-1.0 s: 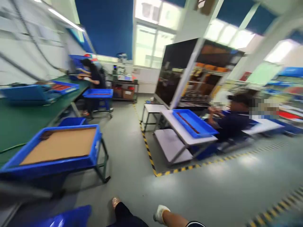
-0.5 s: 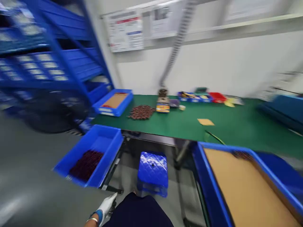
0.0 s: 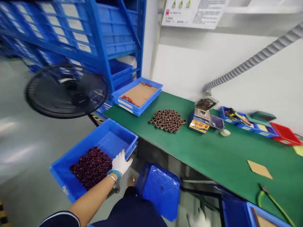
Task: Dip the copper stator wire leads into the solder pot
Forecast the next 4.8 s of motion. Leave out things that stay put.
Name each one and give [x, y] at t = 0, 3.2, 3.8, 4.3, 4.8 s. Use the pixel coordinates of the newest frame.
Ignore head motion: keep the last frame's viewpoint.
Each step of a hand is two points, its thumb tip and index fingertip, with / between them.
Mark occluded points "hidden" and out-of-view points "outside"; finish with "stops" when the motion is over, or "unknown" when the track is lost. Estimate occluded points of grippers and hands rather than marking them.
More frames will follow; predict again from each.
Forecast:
left hand: [130, 158]/[123, 149] [211, 155]/[210, 151] [217, 163]/[215, 157] [187, 137]/[183, 134] [188, 143]/[188, 142]
right hand: [179, 187]/[185, 183] [166, 163]/[161, 155] [158, 152]/[159, 150] [200, 144]/[204, 137] [194, 146]/[197, 137]

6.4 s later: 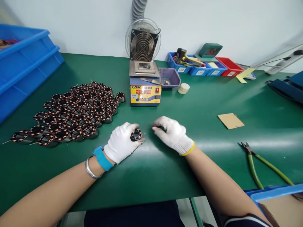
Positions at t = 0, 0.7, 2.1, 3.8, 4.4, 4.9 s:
black copper-wound stator ring: [136, 135] [142, 132] [149, 123] [126, 111] [144, 78] [157, 57]
left hand: [141, 137]/[137, 126] [143, 138]/[141, 138] [131, 130]/[132, 126] [130, 125]/[121, 109] [134, 129]/[127, 112] [137, 132]/[132, 113]
right hand: [152, 130]/[150, 126] [145, 134]/[144, 119] [149, 126]/[151, 113] [121, 113]/[127, 98] [142, 82]/[144, 76] [152, 60]/[157, 54]

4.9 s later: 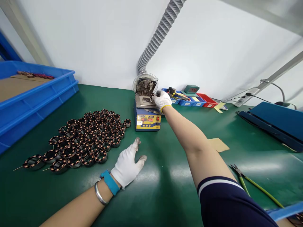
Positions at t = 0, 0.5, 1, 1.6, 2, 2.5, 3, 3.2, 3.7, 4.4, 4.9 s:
black copper-wound stator ring: [157, 95] [157, 94] [156, 94] [167, 110] [186, 147] [187, 152] stops
black copper-wound stator ring: hidden hidden hidden hidden hidden [132, 155] [133, 156] [134, 157] [138, 155] [139, 151] [147, 141]
left hand: [142, 156]/[138, 137] [142, 156]/[139, 138] [142, 157]/[139, 139] [138, 149]/[132, 136] [121, 143]/[117, 142] [137, 156]/[132, 153] [142, 160]/[133, 152] [141, 160]/[134, 152] [137, 157]/[140, 146] [137, 163]/[132, 167] [133, 142]/[133, 145]
right hand: [153, 96]/[156, 92] [153, 96]/[156, 91] [151, 96]/[154, 92] [166, 110]/[165, 108] [187, 140]/[184, 139] [138, 157]/[137, 152] [147, 148]/[144, 148] [143, 157]/[142, 155] [139, 157]/[135, 146] [140, 154]/[140, 141] [147, 142]/[148, 132]

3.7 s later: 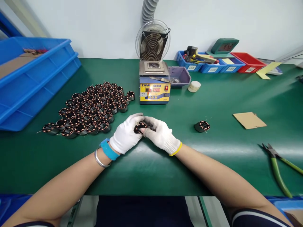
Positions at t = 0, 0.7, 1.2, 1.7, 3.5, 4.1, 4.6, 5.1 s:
black copper-wound stator ring: [141, 127] [143, 123] [152, 113] [163, 45] [164, 55] [161, 55] [162, 55] [164, 53]
left hand: [140, 129]/[144, 118] [137, 134]/[133, 137] [133, 113]/[136, 117] [145, 128]/[144, 122] [138, 116]/[128, 99] [142, 121]/[139, 107] [140, 121]/[137, 111] [139, 120]/[136, 110]
right hand: [142, 129]/[138, 118] [143, 126]/[144, 114] [151, 114]/[153, 103] [162, 54]/[166, 50] [160, 61]/[164, 57] [158, 60]/[160, 59] [158, 61]/[160, 59] [160, 58]/[162, 56]

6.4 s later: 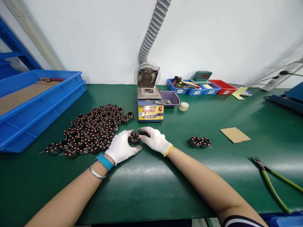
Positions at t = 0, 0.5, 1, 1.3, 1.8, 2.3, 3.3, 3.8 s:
black copper-wound stator ring: [134, 139] [134, 140] [135, 137] [139, 136] [139, 135] [139, 136] [154, 105] [152, 78]
left hand: [140, 145]/[134, 130] [137, 142]/[134, 133] [134, 141]/[136, 133] [135, 141]/[131, 145] [127, 130]/[129, 135] [133, 133]/[130, 136] [143, 143]/[141, 135] [144, 148]/[144, 140]
right hand: [139, 137]/[137, 130] [141, 137]/[140, 132] [137, 140]/[137, 128] [139, 139]/[139, 128] [138, 138]/[139, 128] [138, 139]/[139, 128] [152, 106]/[154, 98] [151, 86]/[152, 81]

